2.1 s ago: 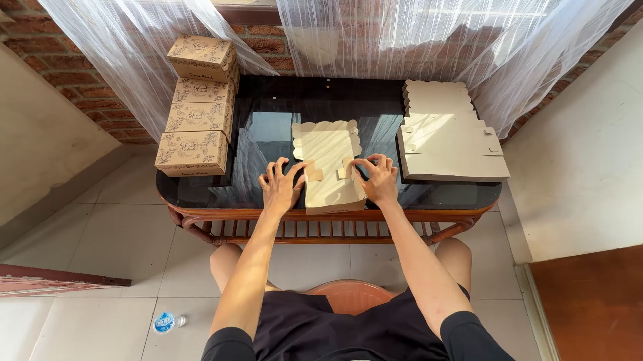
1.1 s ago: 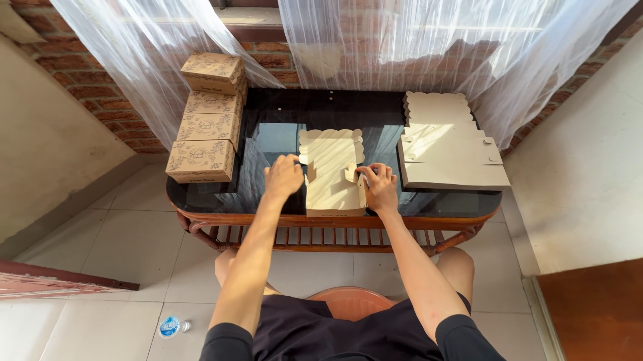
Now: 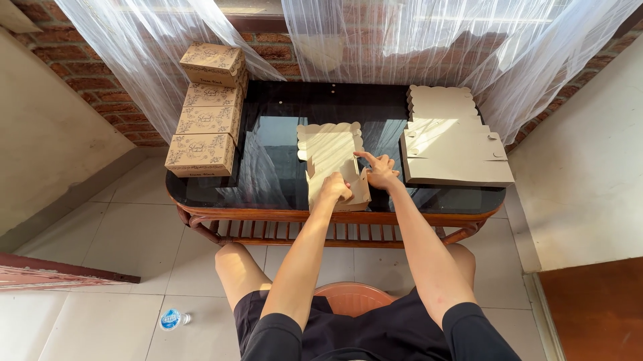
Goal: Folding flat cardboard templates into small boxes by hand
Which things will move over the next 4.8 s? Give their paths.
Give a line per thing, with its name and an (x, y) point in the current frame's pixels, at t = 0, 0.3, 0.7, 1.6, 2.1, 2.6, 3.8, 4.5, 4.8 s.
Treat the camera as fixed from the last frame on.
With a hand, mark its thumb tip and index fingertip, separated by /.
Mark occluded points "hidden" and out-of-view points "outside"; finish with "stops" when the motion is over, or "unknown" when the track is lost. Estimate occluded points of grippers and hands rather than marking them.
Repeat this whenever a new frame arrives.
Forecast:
left hand: (351, 190)/(350, 191) (349, 195)/(352, 192) (347, 195)/(352, 191) (361, 195)/(352, 193) (364, 198)/(352, 192) (347, 195)/(349, 195) (364, 173)/(356, 186) (364, 174)/(356, 177) (362, 176)/(355, 179)
right hand: (368, 169)/(358, 153) (364, 171)/(363, 156) (361, 172)/(357, 152) (357, 163)/(356, 152) (357, 161)/(356, 152) (368, 159)/(361, 145) (367, 160)/(366, 159) (371, 166)/(369, 169) (366, 171)/(364, 175)

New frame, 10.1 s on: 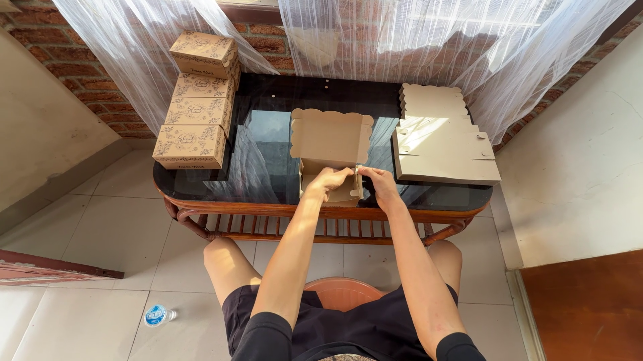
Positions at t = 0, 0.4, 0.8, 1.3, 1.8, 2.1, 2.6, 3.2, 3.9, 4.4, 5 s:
left hand: (354, 173)/(345, 177) (355, 172)/(351, 173) (354, 174)/(349, 174) (353, 176)/(348, 180) (356, 169)/(350, 179) (358, 167)/(345, 176) (350, 167)/(345, 178) (300, 154)/(298, 157) (309, 167)/(304, 175) (305, 170)/(304, 177) (303, 171)/(302, 179)
right hand: (358, 168)/(357, 166) (359, 169)/(358, 167) (358, 169)/(357, 166) (356, 169)/(357, 165) (360, 166)/(358, 165) (359, 170)/(358, 165) (359, 167)/(357, 166) (357, 168)/(357, 166) (371, 158)/(375, 160) (310, 168)/(310, 169) (307, 174)/(311, 177)

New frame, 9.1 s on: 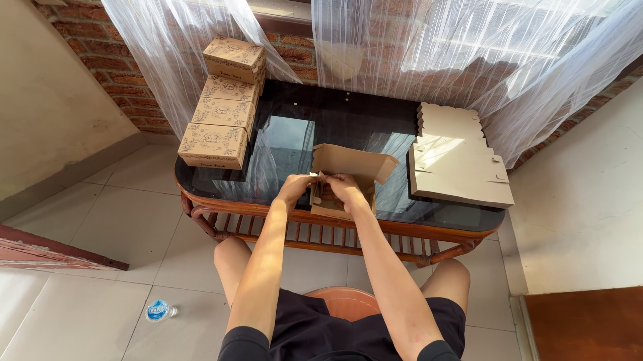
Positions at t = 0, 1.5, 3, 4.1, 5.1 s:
right hand: (324, 175)/(323, 179) (323, 176)/(321, 181) (326, 178)/(329, 184) (323, 184)/(323, 185) (379, 174)/(371, 172)

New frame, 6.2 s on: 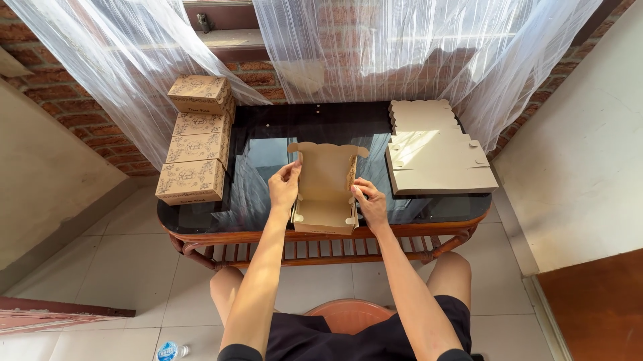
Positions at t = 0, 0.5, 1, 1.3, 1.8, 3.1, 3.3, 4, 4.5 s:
left hand: (301, 162)/(301, 164) (302, 164)/(299, 164) (302, 169)/(299, 167) (301, 168)/(299, 162) (301, 166)/(301, 164) (307, 187)/(303, 185) (307, 187)/(302, 185) (369, 172)/(355, 145) (355, 164)/(357, 166)
right hand: (350, 187)/(349, 186) (349, 162)/(356, 147) (293, 166)/(293, 158) (297, 169)/(295, 162) (305, 163)/(306, 168) (368, 124)/(359, 118) (389, 155)/(377, 146) (357, 177)/(353, 174) (354, 176)/(353, 173)

